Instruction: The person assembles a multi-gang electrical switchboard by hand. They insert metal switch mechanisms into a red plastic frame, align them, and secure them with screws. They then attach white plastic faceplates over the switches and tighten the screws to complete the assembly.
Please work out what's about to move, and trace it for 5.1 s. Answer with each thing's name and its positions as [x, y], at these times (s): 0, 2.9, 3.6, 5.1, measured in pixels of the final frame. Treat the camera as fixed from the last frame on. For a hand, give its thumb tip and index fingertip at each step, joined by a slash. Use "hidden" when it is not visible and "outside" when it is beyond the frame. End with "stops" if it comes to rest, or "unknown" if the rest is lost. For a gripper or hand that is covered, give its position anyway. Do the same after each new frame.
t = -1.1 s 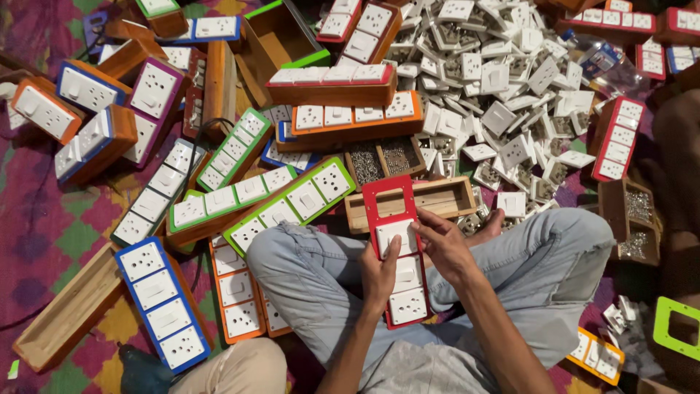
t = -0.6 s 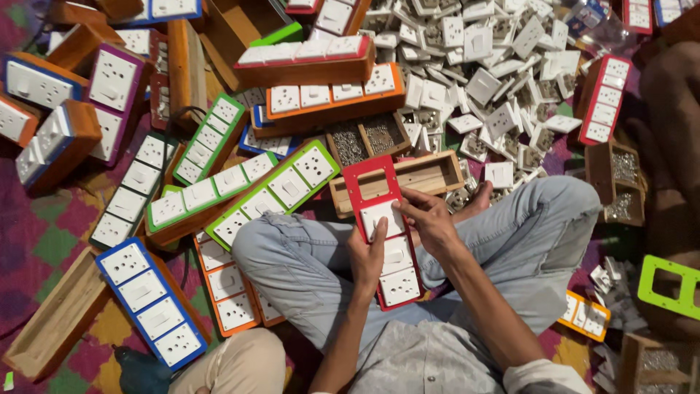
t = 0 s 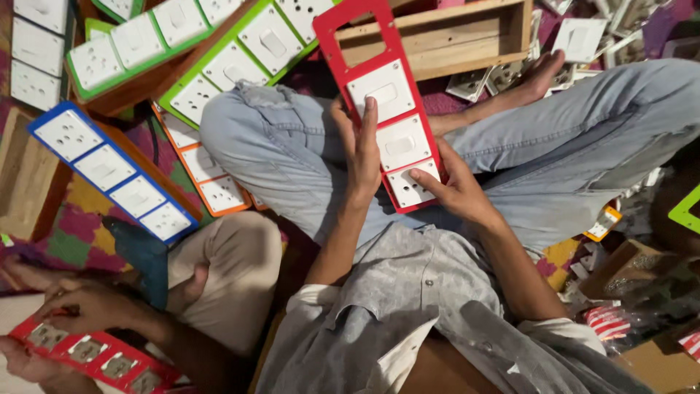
red switchboard frame with white switches: [387, 116] [377, 89] [383, 98] [383, 103]
left hand: [374, 103]/[350, 82] [359, 131]/[392, 116] [359, 131]/[398, 116] [355, 136]/[389, 118]
right hand: [413, 172]/[413, 140] [461, 45]/[467, 38] [412, 123]/[413, 113] [410, 130]/[411, 116]

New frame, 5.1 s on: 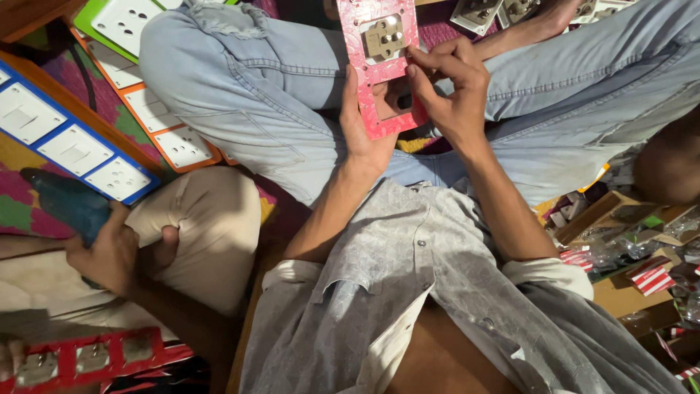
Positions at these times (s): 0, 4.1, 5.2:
red switchboard frame with white switches: [381, 31] outside [356, 5]
left hand: [347, 73]/[386, 51] [321, 43]/[371, 24] [319, 51]/[362, 31]
right hand: [412, 67]/[414, 50] outside [390, 40]/[391, 24]

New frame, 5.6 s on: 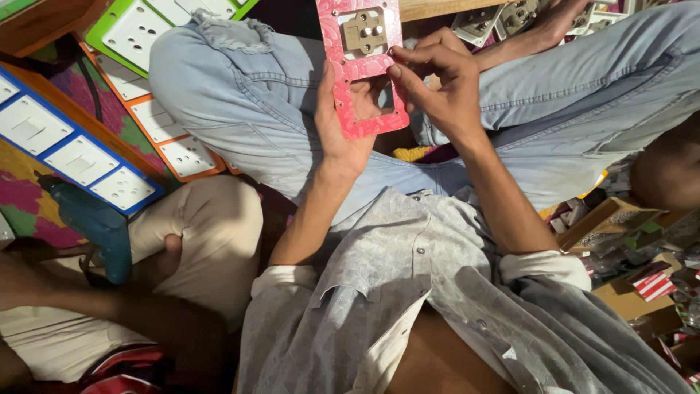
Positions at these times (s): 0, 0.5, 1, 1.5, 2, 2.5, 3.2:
right hand: [394, 72]/[398, 56] [395, 55]/[396, 42] [395, 75]/[397, 51] [395, 82]/[394, 51] [392, 80]/[391, 70] [391, 78]/[395, 61] [395, 83]/[395, 54]

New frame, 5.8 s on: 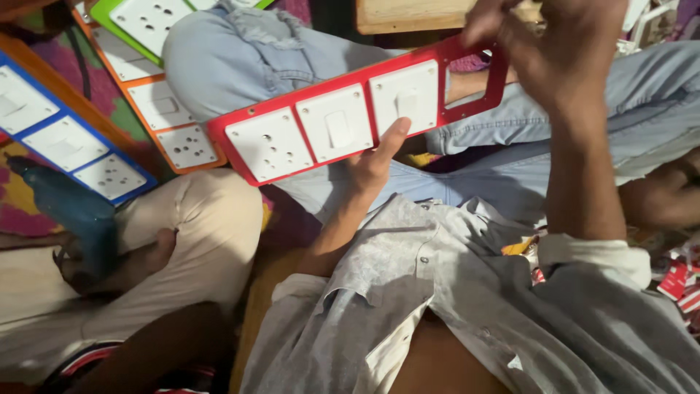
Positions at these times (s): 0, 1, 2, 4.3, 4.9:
red switchboard frame with white switches: [366, 111] [363, 106] [402, 115] [411, 100] [420, 105]
left hand: [403, 125]/[392, 102] [398, 118]/[384, 97] [451, 167]/[451, 150] [368, 67]/[435, 48] [383, 68]/[439, 60]

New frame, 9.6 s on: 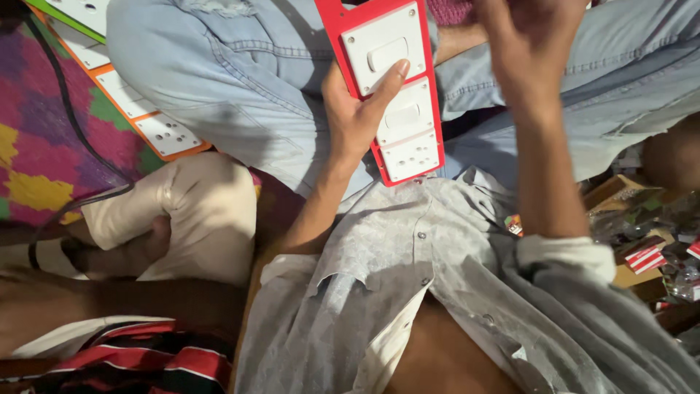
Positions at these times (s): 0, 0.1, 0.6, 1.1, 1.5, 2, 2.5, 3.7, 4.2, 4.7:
red switchboard frame with white switches: [392, 85] [394, 86] [395, 87] [391, 87] [390, 88] [391, 88] [394, 69] outside [385, 5] [382, 19]
left hand: [400, 68]/[385, 46] [403, 68]/[387, 46] [406, 71]/[389, 48] [404, 70]/[386, 48] [404, 70]/[386, 49] [404, 72]/[387, 52] [383, 60]/[318, 26] [398, 109]/[439, 44] [356, 54]/[410, 31] [356, 56]/[402, 49]

